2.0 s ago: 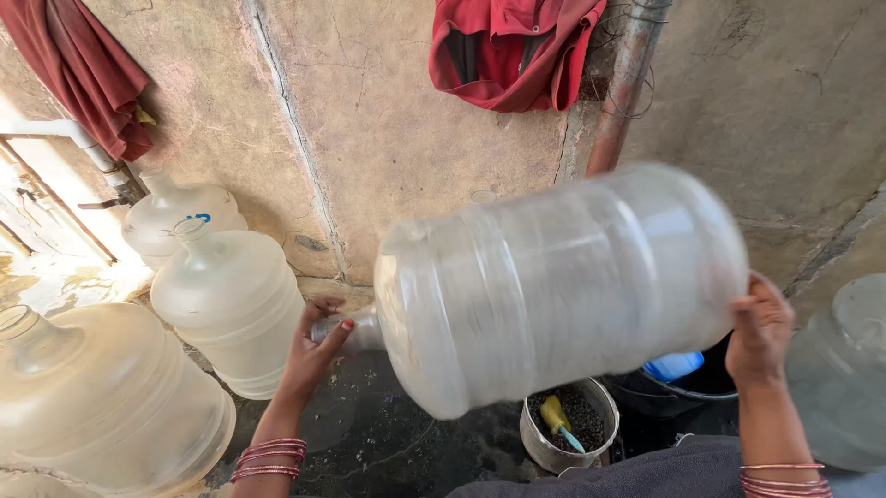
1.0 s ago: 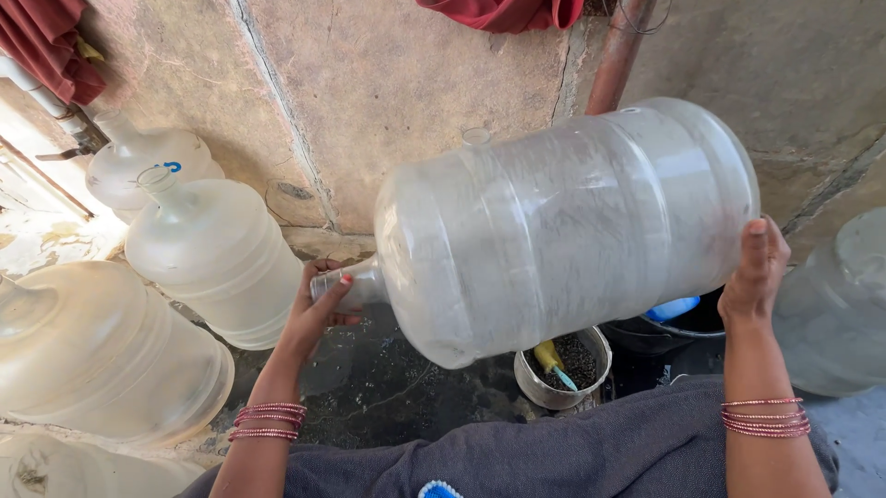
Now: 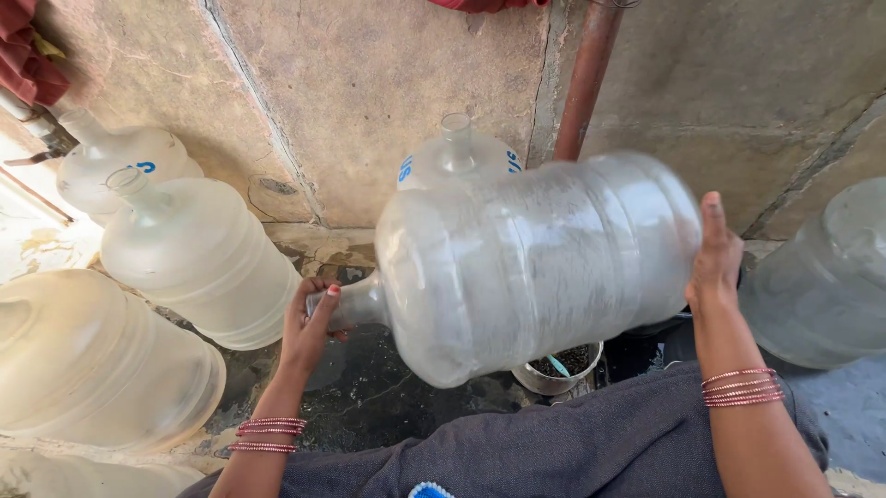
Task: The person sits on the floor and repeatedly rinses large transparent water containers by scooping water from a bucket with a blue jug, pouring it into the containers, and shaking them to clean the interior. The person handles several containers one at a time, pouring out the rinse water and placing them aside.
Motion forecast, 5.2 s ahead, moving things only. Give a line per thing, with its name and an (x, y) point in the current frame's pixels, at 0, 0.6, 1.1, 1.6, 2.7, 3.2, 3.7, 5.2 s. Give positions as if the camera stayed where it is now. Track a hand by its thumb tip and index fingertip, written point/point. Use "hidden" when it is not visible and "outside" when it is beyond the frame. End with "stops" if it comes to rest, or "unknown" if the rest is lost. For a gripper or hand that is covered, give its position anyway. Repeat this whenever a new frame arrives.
large clear plastic water container: (530, 267) (417, 365) (421, 331) (380, 325) (417, 355) (389, 344) (446, 239) (332, 153)
left hand: (335, 288)/(333, 286) (343, 253)/(303, 202) (327, 236)/(294, 201) (388, 250)/(351, 215) (411, 286)/(372, 226) (279, 251)/(290, 250) (242, 285)/(267, 292) (130, 291)/(38, 235)
right hand: (714, 196)/(685, 213) (528, 355)/(497, 363) (553, 333)/(528, 335) (527, 300)/(528, 261) (402, 312)/(397, 254) (344, 280)/(351, 237) (601, 172)/(610, 169) (633, 170)/(599, 167)

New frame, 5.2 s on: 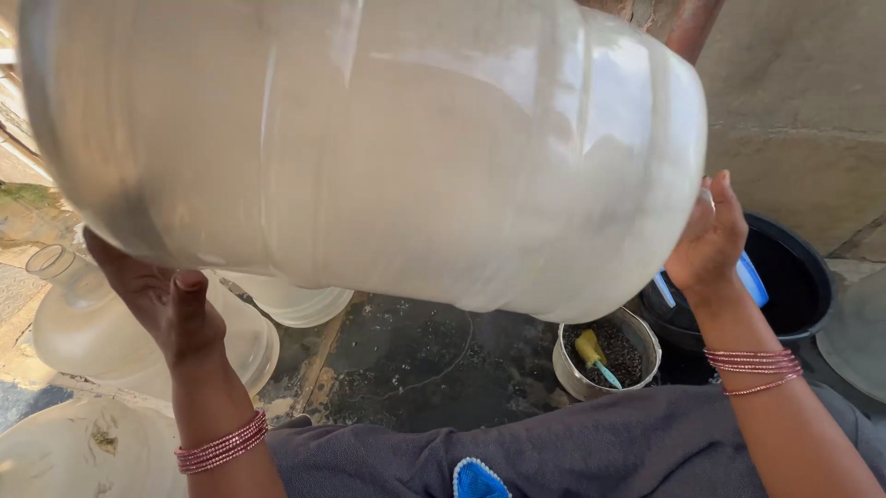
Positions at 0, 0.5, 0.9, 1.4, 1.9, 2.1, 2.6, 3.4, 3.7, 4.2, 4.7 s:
large clear plastic water container: (388, 149) (403, 179) (426, 256) (407, 232) (376, 172) (400, 189) (390, 224) (439, 263) (434, 266) (432, 266) (414, 285)
left hand: (193, 270)/(122, 211) (240, 224)/(190, 194) (286, 215)/(259, 213) (198, 222)/(217, 227) (149, 265)/(167, 196) (207, 261)/(182, 185) (239, 213)/(219, 221) (280, 257)/(290, 269) (278, 263)/(289, 276) (280, 252)/(286, 267) (280, 244)/(272, 268)
right hand: (707, 183)/(667, 178) (652, 233)/(620, 240) (639, 265)/(622, 280) (652, 238)/(616, 248) (686, 213)/(654, 208) (664, 217)/(632, 208) (644, 240)/(614, 258) (729, 184)/(647, 195) (712, 172)/(628, 181) (696, 192)/(646, 208) (619, 244)/(608, 267)

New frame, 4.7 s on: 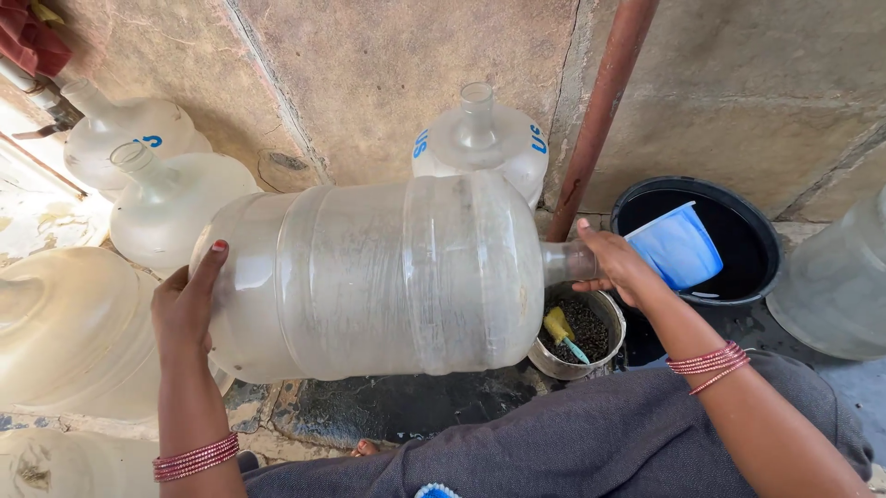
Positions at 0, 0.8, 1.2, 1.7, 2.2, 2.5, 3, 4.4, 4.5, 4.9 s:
large clear plastic water container: (377, 279) (398, 262) (401, 264) (399, 273) (399, 274) (399, 276) (399, 277) (305, 191) (330, 218) (347, 256)
left hand: (221, 246)/(215, 274) (241, 225)/(205, 228) (249, 225)/(211, 231) (251, 231)/(212, 242) (251, 233)/(213, 246) (252, 233)/(213, 246) (253, 234)/(213, 246) (136, 304)/(32, 236) (162, 292)/(74, 245) (173, 284)/(135, 255)
right hand: (584, 221)/(573, 244) (586, 252)/(571, 269) (586, 252)/(572, 271) (579, 256)/(567, 273) (578, 258)/(566, 274) (577, 259)/(566, 275) (575, 260)/(566, 276) (638, 185)/(606, 181) (617, 199)/(583, 204) (596, 215)/(577, 228)

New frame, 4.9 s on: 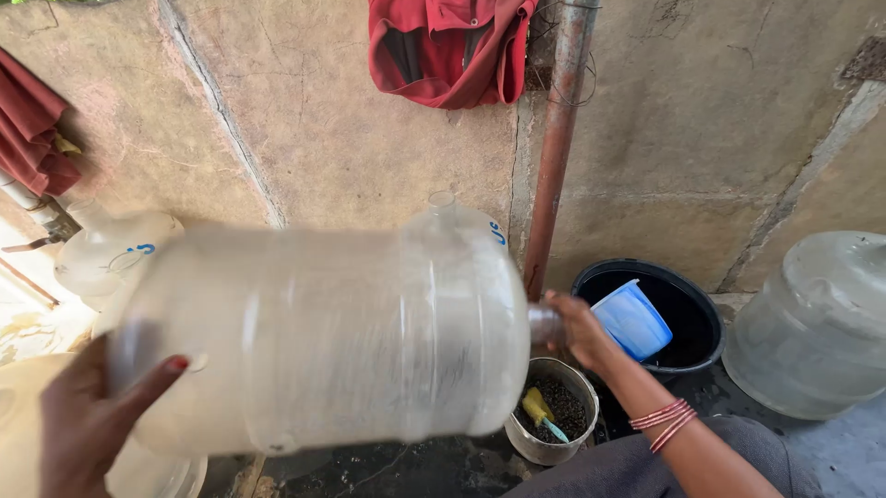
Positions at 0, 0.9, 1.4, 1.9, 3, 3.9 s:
large clear plastic water container: (332, 336) (360, 360) (356, 361) (385, 362) (411, 388) (403, 288)
left hand: (180, 363)/(143, 341) (232, 337)/(219, 339) (225, 338)/(213, 342) (255, 347)/(241, 359) (270, 386)/(281, 399) (248, 336)/(199, 287)
right hand: (550, 293)/(537, 305) (545, 317)/(544, 334) (553, 303)/(553, 322) (584, 288)/(552, 317) (627, 263)/(559, 261) (629, 285)/(606, 288)

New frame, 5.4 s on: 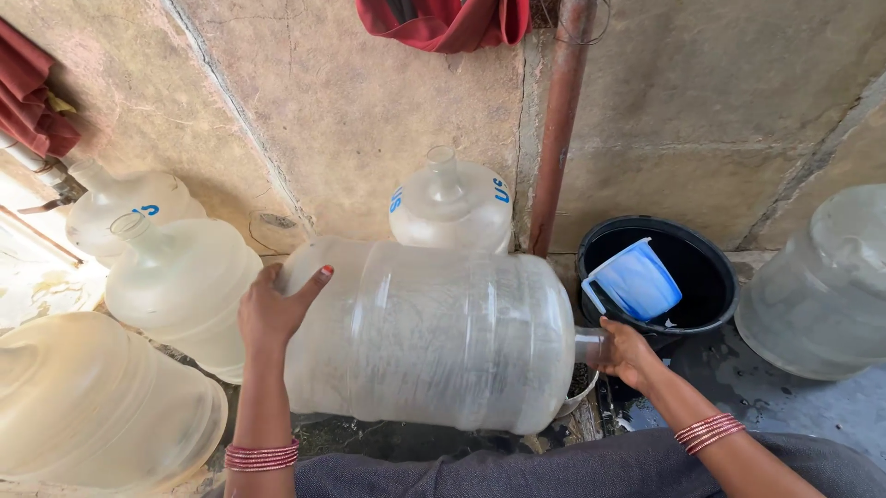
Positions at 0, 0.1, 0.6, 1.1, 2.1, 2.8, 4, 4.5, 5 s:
large clear plastic water container: (429, 336) (419, 305) (409, 255) (408, 327) (399, 324) (398, 325) (414, 257) (382, 242) (401, 318)
left hand: (329, 272)/(272, 263) (309, 266)/(251, 241) (289, 276)/(210, 231) (299, 266)/(235, 259) (298, 293)/(247, 292) (278, 292)/(234, 296) (264, 281)/(218, 248) (196, 287)/(187, 240) (263, 276)/(229, 288)
right hand: (607, 316)/(592, 326) (619, 299)/(598, 303) (595, 302)/(572, 296) (578, 332)/(559, 347) (584, 306)/(570, 315) (581, 289)/(564, 304) (609, 278)/(585, 273) (631, 257)/(605, 263) (597, 285)/(580, 295)

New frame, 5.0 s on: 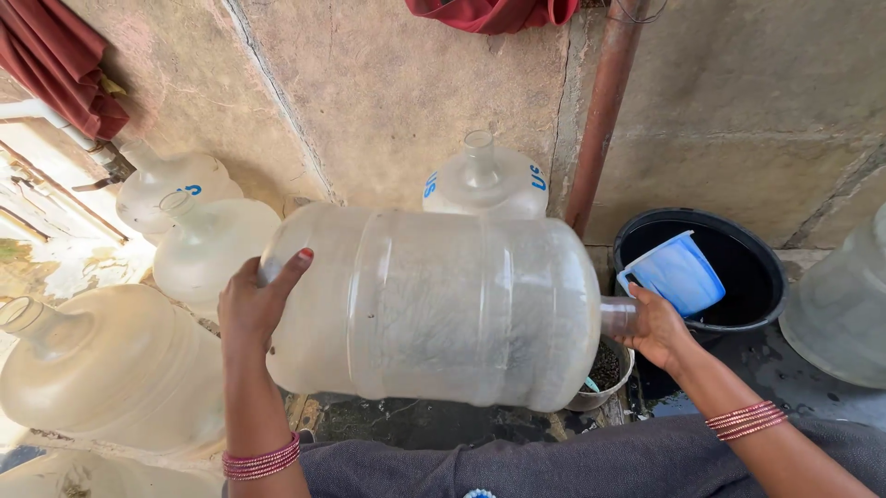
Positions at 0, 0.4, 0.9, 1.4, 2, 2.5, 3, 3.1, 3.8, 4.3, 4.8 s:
large clear plastic water container: (436, 307) (427, 205) (406, 244) (426, 305) (420, 261) (405, 194) (402, 240) (398, 203) (405, 200) (430, 297) (432, 242)
left hand: (306, 259)/(270, 270) (263, 274)/(213, 213) (246, 259)/(200, 219) (314, 259)/(267, 264) (295, 261)/(226, 242) (237, 290)/(183, 235) (259, 268)/(216, 233) (229, 286)/(190, 226) (221, 281)/(185, 222) (309, 258)/(264, 242) (304, 263)/(241, 225)
right hand: (637, 281)/(617, 292) (665, 248)/(636, 239) (631, 278)/(599, 276) (606, 305)/(587, 316) (623, 279)/(605, 276) (650, 240)/(618, 229) (630, 263)/(616, 269) (656, 244)/(631, 240) (649, 252)/(623, 245) (625, 294)/(606, 299) (630, 278)/(604, 273)

